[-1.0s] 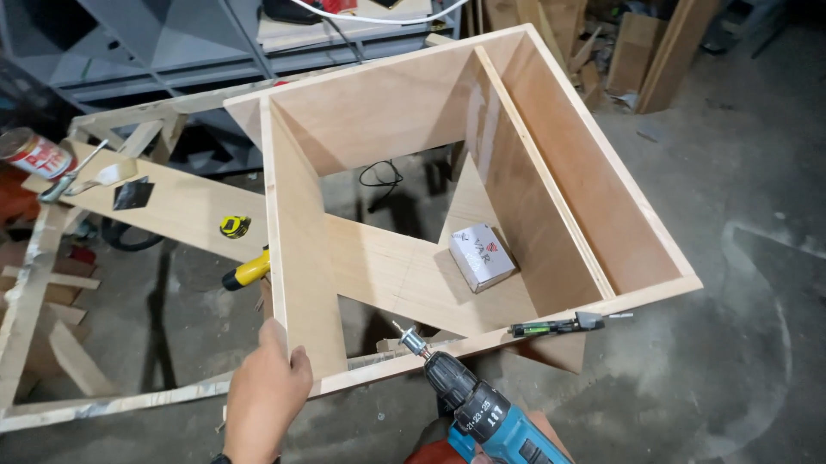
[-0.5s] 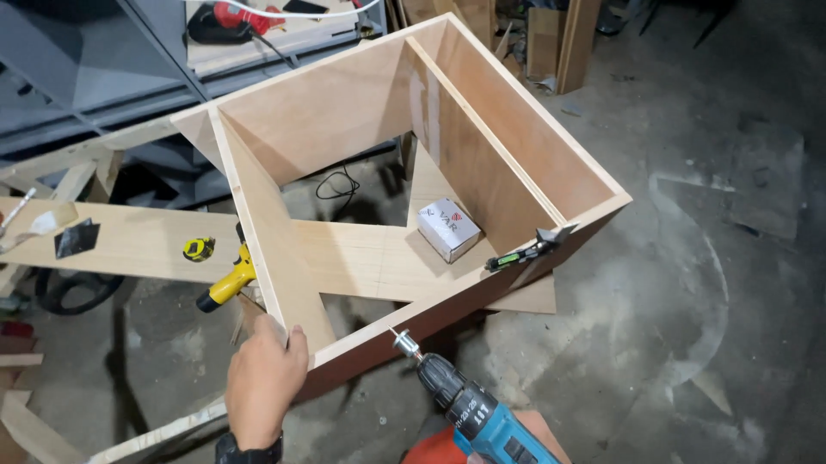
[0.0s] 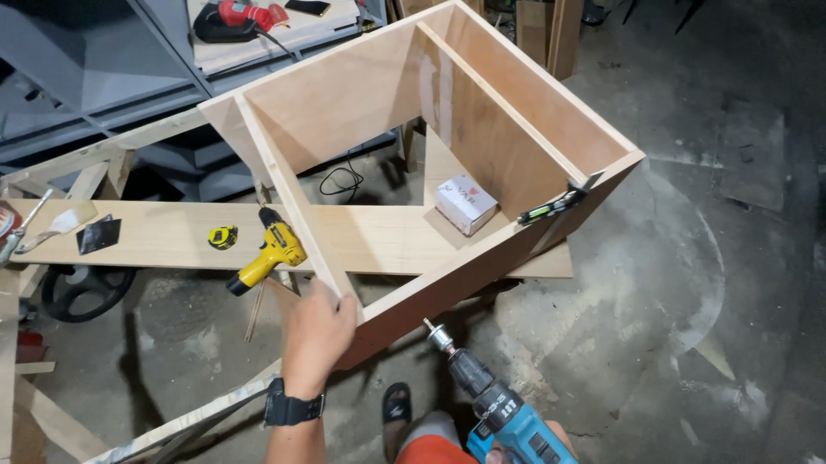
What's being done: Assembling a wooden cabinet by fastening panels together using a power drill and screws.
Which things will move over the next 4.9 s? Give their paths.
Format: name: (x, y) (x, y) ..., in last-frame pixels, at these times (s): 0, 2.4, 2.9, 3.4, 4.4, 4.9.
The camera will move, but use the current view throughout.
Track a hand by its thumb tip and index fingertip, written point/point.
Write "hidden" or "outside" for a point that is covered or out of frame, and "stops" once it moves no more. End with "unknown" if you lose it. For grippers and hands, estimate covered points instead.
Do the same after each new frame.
blue cordless drill: (514, 423) (543, 428) (665, 334) (736, 280) (694, 66) outside
left hand: (345, 293)/(334, 304) (472, 388)/(479, 397) (637, 302)/(648, 293) (695, 195)/(704, 200) (642, 98)/(643, 100) (579, 41)/(581, 39)
right hand: (487, 442)/(503, 436) (467, 413)/(483, 386) unknown

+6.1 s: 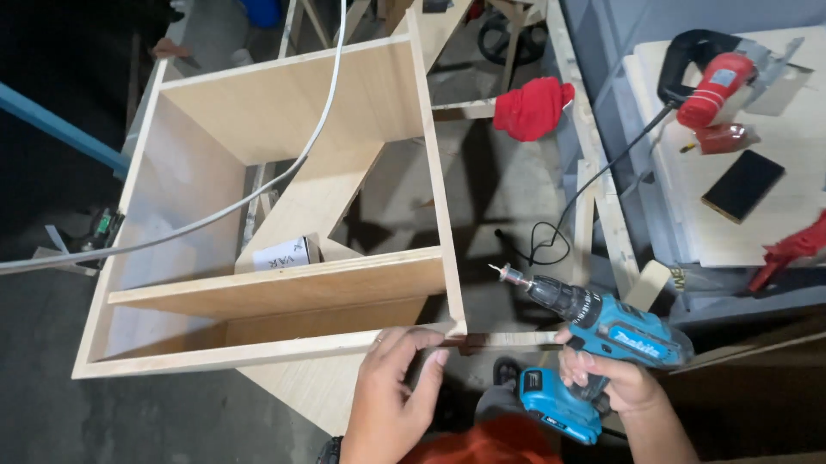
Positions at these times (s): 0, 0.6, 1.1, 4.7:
blue cordless drill: (617, 335) (589, 261) (580, 260) (572, 286)
left hand: (439, 355)/(443, 343) (471, 281)/(442, 277) (478, 267)/(453, 306) (486, 288)/(464, 317)
right hand: (577, 357)/(558, 340) (562, 294)/(543, 284) (559, 290)/(540, 284) (574, 295)/(549, 288)

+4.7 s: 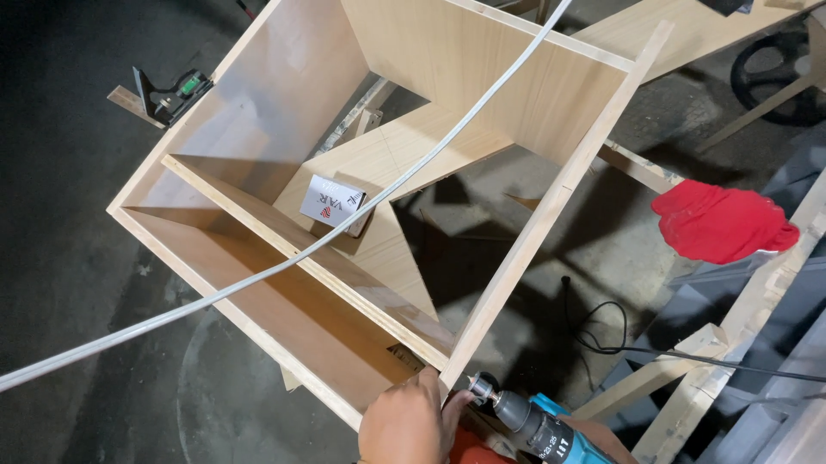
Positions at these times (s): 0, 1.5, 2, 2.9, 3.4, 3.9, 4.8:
left hand: (470, 396)/(427, 405) (461, 395)/(426, 402) (448, 378)/(424, 389) (429, 347)/(427, 336) (435, 345)/(426, 337) (435, 353)/(427, 339) (441, 346)/(462, 279)
right hand: (556, 454)/(542, 419) (524, 446)/(520, 425) (525, 448)/(524, 430) (524, 443)/(528, 427) (524, 444)/(534, 432) (537, 441)/(540, 423) outside/(589, 430)

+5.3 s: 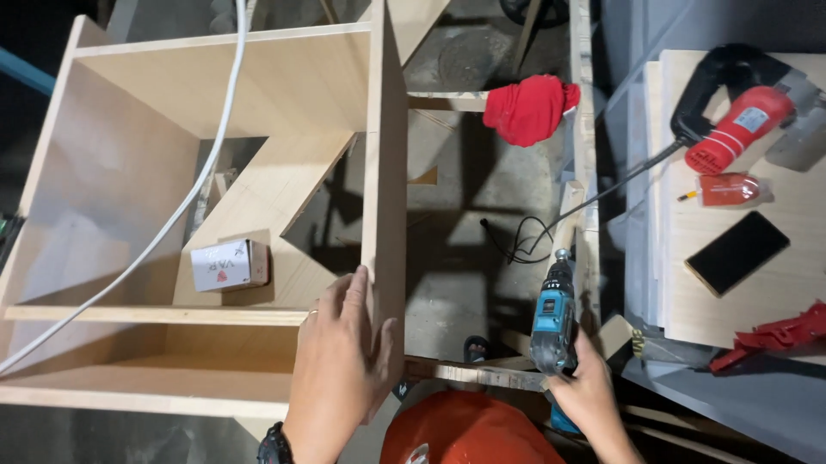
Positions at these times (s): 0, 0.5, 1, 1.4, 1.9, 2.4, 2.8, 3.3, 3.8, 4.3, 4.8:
blue cordless drill: (552, 322) (487, 317) (426, 429) outside outside outside outside (2, 179) (63, 19) (154, 1) (359, 13)
left hand: (389, 323)/(359, 267) (341, 403)/(339, 381) outside outside outside outside/(42, 440) outside/(29, 375) (23, 273)/(47, 261) (27, 81)/(60, 53) outside (332, 1)/outside
right hand: (542, 367)/(559, 316) (502, 353)/(511, 296) (482, 434)/(418, 369) outside outside outside outside outside/(11, 169) (29, 28)/(60, 17) outside (287, 38)/(290, 51)

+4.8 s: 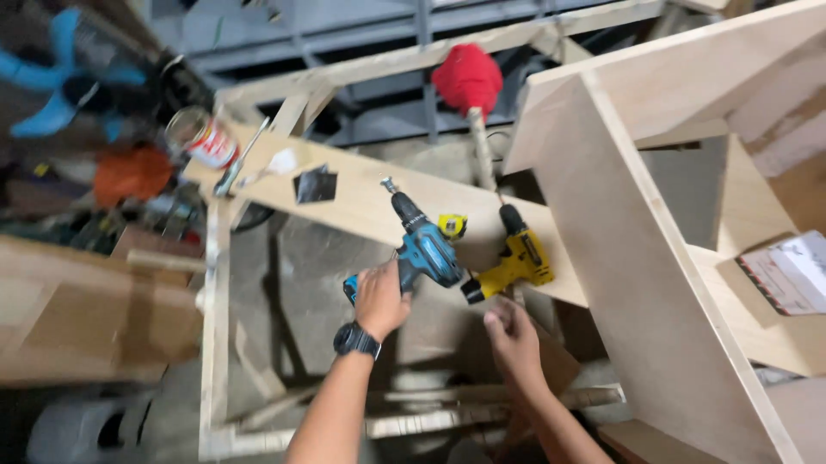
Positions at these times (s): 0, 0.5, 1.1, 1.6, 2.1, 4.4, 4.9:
blue cordless drill: (423, 253) (418, 212) (411, 216) stops
yellow cordless drill: (521, 262) (524, 258) (524, 256) (545, 297) outside outside outside
small white cardboard screw box: (787, 273) (787, 273) (787, 273) (787, 273) (787, 273) (825, 270) outside
left hand: (407, 296)/(402, 269) (407, 248)/(396, 235) (399, 250)/(387, 219) (427, 256)/(419, 235) outside (806, 262)/(805, 272) (807, 267)/(799, 268)
right hand: (491, 318)/(497, 319) (497, 269)/(509, 283) (490, 266)/(506, 279) (522, 313)/(513, 311) outside outside outside

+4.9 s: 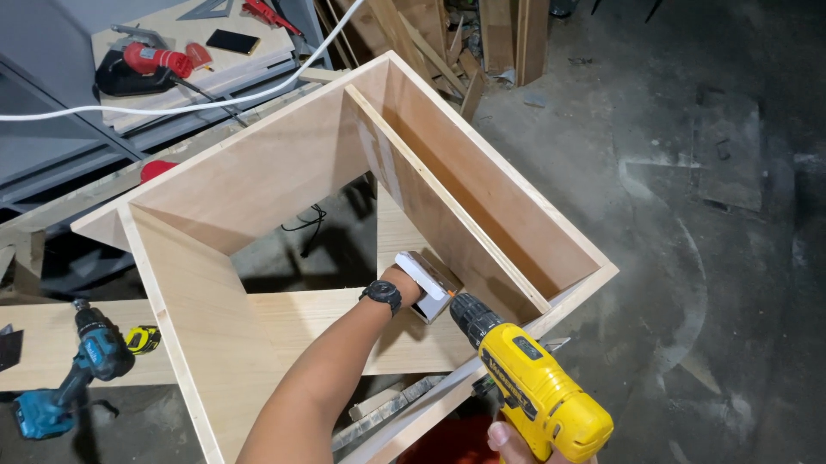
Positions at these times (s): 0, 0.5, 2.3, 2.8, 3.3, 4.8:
yellow cordless drill: (536, 387) (531, 386) (631, 330) (729, 321) (773, 281) (540, 57)
small dark screw: hidden hidden hidden hidden (686, 242) (485, 80)
left hand: (426, 281)/(426, 282) (441, 285)/(435, 290) (405, 276)/(411, 283) (651, 324)/(651, 314) (683, 247)/(671, 244) (481, 78)/(481, 79)
right hand: (494, 412)/(537, 385) (489, 423)/(531, 389) (587, 373)/(615, 394) (700, 371)/(699, 369) (702, 238)/(699, 227) (546, 73)/(542, 76)

